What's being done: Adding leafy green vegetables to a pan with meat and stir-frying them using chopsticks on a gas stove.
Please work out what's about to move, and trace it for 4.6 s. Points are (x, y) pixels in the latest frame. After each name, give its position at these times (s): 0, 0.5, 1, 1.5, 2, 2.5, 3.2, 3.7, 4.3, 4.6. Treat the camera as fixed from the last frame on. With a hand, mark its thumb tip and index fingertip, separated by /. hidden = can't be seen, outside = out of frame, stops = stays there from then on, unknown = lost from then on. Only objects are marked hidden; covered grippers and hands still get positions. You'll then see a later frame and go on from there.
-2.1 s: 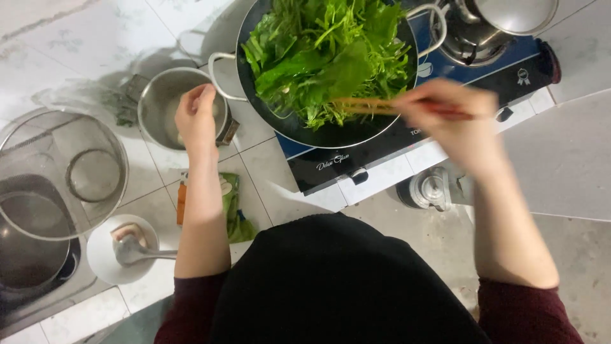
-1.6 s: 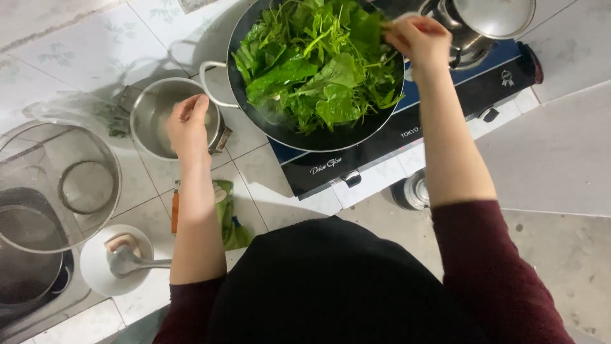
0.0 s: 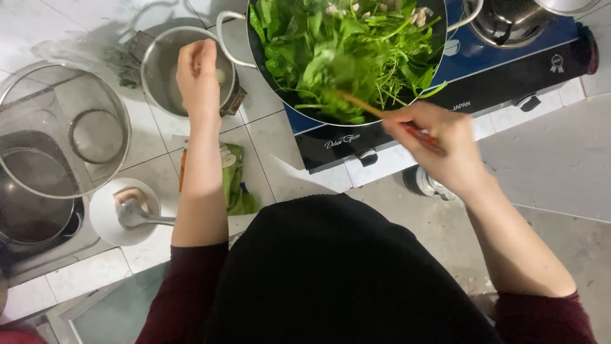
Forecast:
pair of wooden chopsticks with red ends: (390, 119) (420, 103) (403, 102) (303, 42) (483, 31) outside (469, 10) outside (352, 73) (431, 70)
leafy green vegetables: (344, 55) (344, 53) (350, 28) (351, 19) (352, 13) (353, 24) (353, 27) (344, 37) (344, 36) (343, 46)
left hand: (208, 44)/(210, 45) (216, 42)/(215, 41) (211, 37)/(209, 41) (197, 52)/(195, 51) (207, 51)/(206, 49) (224, 57)/(223, 54) (195, 57)/(192, 70) (180, 58)/(181, 63) (207, 54)/(205, 58) (215, 49)/(211, 51)
right hand: (390, 125)/(386, 118) (426, 103)/(424, 99) (399, 101)/(400, 101) (314, 41)/(309, 47) (511, 32)/(508, 33) outside (492, 13)/(495, 12) outside (359, 89)/(360, 89) (424, 81)/(431, 67)

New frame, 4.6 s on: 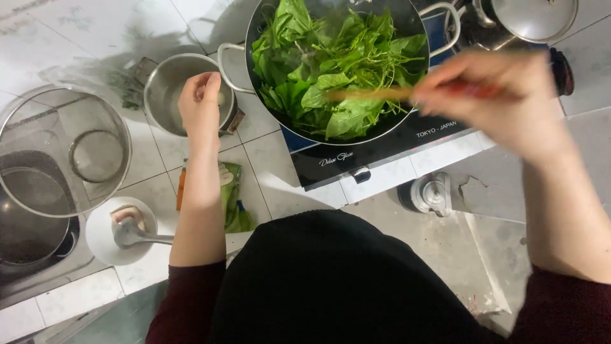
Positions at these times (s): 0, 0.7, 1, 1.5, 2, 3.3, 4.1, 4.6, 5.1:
pair of wooden chopsticks with red ends: (415, 94) (411, 66) (300, 18) (357, 136) (298, 115) (439, 119) (409, 130) (434, 124) (392, 115)
leafy green vegetables: (336, 72) (334, 55) (339, 56) (342, 60) (343, 67) (350, 70) (354, 58) (353, 55) (345, 61)
left hand: (218, 73)/(214, 74) (221, 76)/(220, 76) (220, 74)/(217, 74) (217, 76)/(217, 77) (208, 88)/(210, 80) (209, 81)/(211, 78) (212, 80)/(215, 76) (215, 81)/(217, 78) (221, 79)/(223, 78)
right hand: (409, 103)/(415, 91) (408, 35)/(407, 63) (293, 6)/(294, 31) (357, 142)/(356, 137) (305, 118)/(301, 115) (433, 107)/(429, 111) (402, 137)/(400, 135) (433, 119)/(431, 121) (390, 119)/(390, 122)

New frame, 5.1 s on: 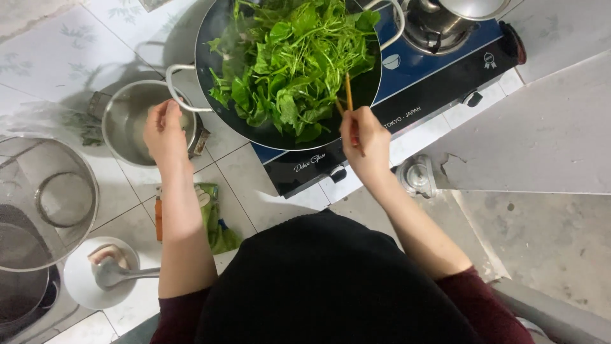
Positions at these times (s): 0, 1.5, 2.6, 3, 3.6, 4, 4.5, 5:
pair of wooden chopsticks with red ends: (350, 113) (404, 41) (311, 138) (350, 108) (333, 104) (230, 85) (305, 116) (314, 123)
leafy green vegetables: (294, 67) (285, 64) (279, 77) (275, 85) (274, 76) (271, 80) (284, 71) (293, 63)
left hand: (174, 104)/(176, 102) (174, 99)/(173, 101) (164, 111)/(166, 110) (145, 133)/(141, 121) (159, 123)/(156, 117) (153, 125)/(152, 117) (155, 120)/(154, 114) (159, 115)/(156, 109)
right hand: (349, 117)/(350, 120) (414, 38)/(419, 38) (306, 139)/(307, 141) (331, 100)/(340, 105) (321, 100)/(332, 104) (216, 69)/(232, 83) (306, 113)/(305, 116) (309, 124)/(307, 120)

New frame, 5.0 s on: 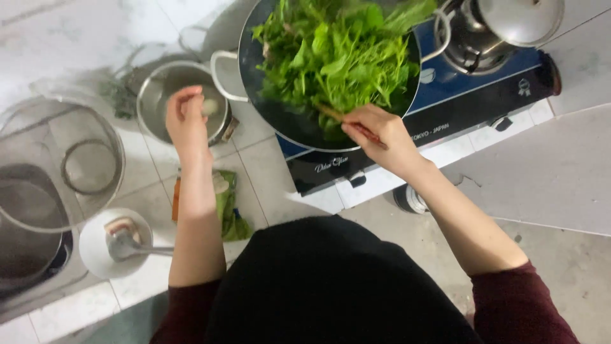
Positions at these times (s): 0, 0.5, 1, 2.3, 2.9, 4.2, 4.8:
pair of wooden chopsticks with red ends: (349, 123) outside (335, 4) (417, 50) (374, 108) (402, 128) (313, 109)
leafy green vegetables: (339, 62) (336, 59) (333, 67) (331, 68) (330, 61) (323, 73) (322, 58)
left hand: (199, 96)/(197, 89) (210, 87)/(210, 86) (221, 93)/(220, 92) (217, 86)/(212, 88) (217, 82)/(212, 84) (212, 85)/(208, 88) (205, 88)/(204, 88)
right hand: (344, 124)/(342, 120) outside outside (429, 60)/(427, 67) (370, 116)/(374, 118) (391, 111)/(394, 122) (307, 99)/(313, 110)

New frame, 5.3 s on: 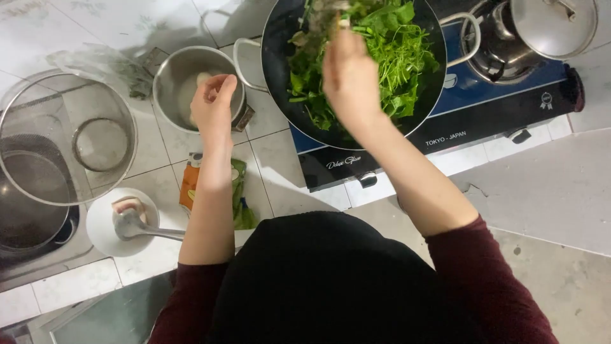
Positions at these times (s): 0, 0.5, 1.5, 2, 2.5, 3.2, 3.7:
pair of wooden chopsticks with red ends: (342, 33) (436, 127) (440, 11) (453, 38) (440, 44) (377, 102) (493, 60)
leafy green vegetables: (365, 65) (363, 64) (354, 59) (354, 65) (349, 72) (360, 57) (364, 62)
left hand: (232, 79)/(231, 78) (239, 72)/(236, 75) (237, 74)/(237, 72) (239, 76)/(237, 75) (239, 75)/(237, 74) (203, 76)/(197, 88) (186, 73)/(198, 110)
right hand: (338, 47)/(336, 51) (443, 119)/(439, 120) (445, 2)/(445, 4) (447, 35)/(450, 32) (444, 34)/(442, 36) (369, 113)/(370, 111) (492, 38)/(500, 51)

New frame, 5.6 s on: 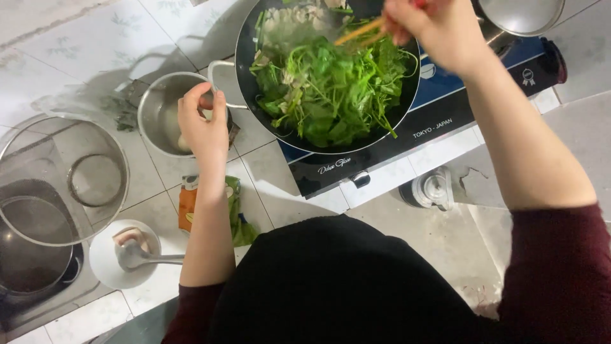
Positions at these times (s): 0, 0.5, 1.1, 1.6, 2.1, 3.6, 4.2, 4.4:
pair of wooden chopsticks with red ends: (382, 26) (382, 81) (421, 30) hidden hidden (392, 120) (454, 110) (389, 118)
leafy green vegetables: (332, 84) (330, 85) (330, 65) hidden hidden (335, 68) (333, 76) (327, 71)
left hand: (217, 93)/(212, 84) (213, 96)/(211, 90) (203, 93)/(196, 93) (195, 98)/(193, 98) (209, 101)/(208, 94) (214, 98)/(210, 95) stops
right hand: (390, 3)/(388, 21) (371, 86)/(369, 85) (398, 31)/(419, 32) unknown

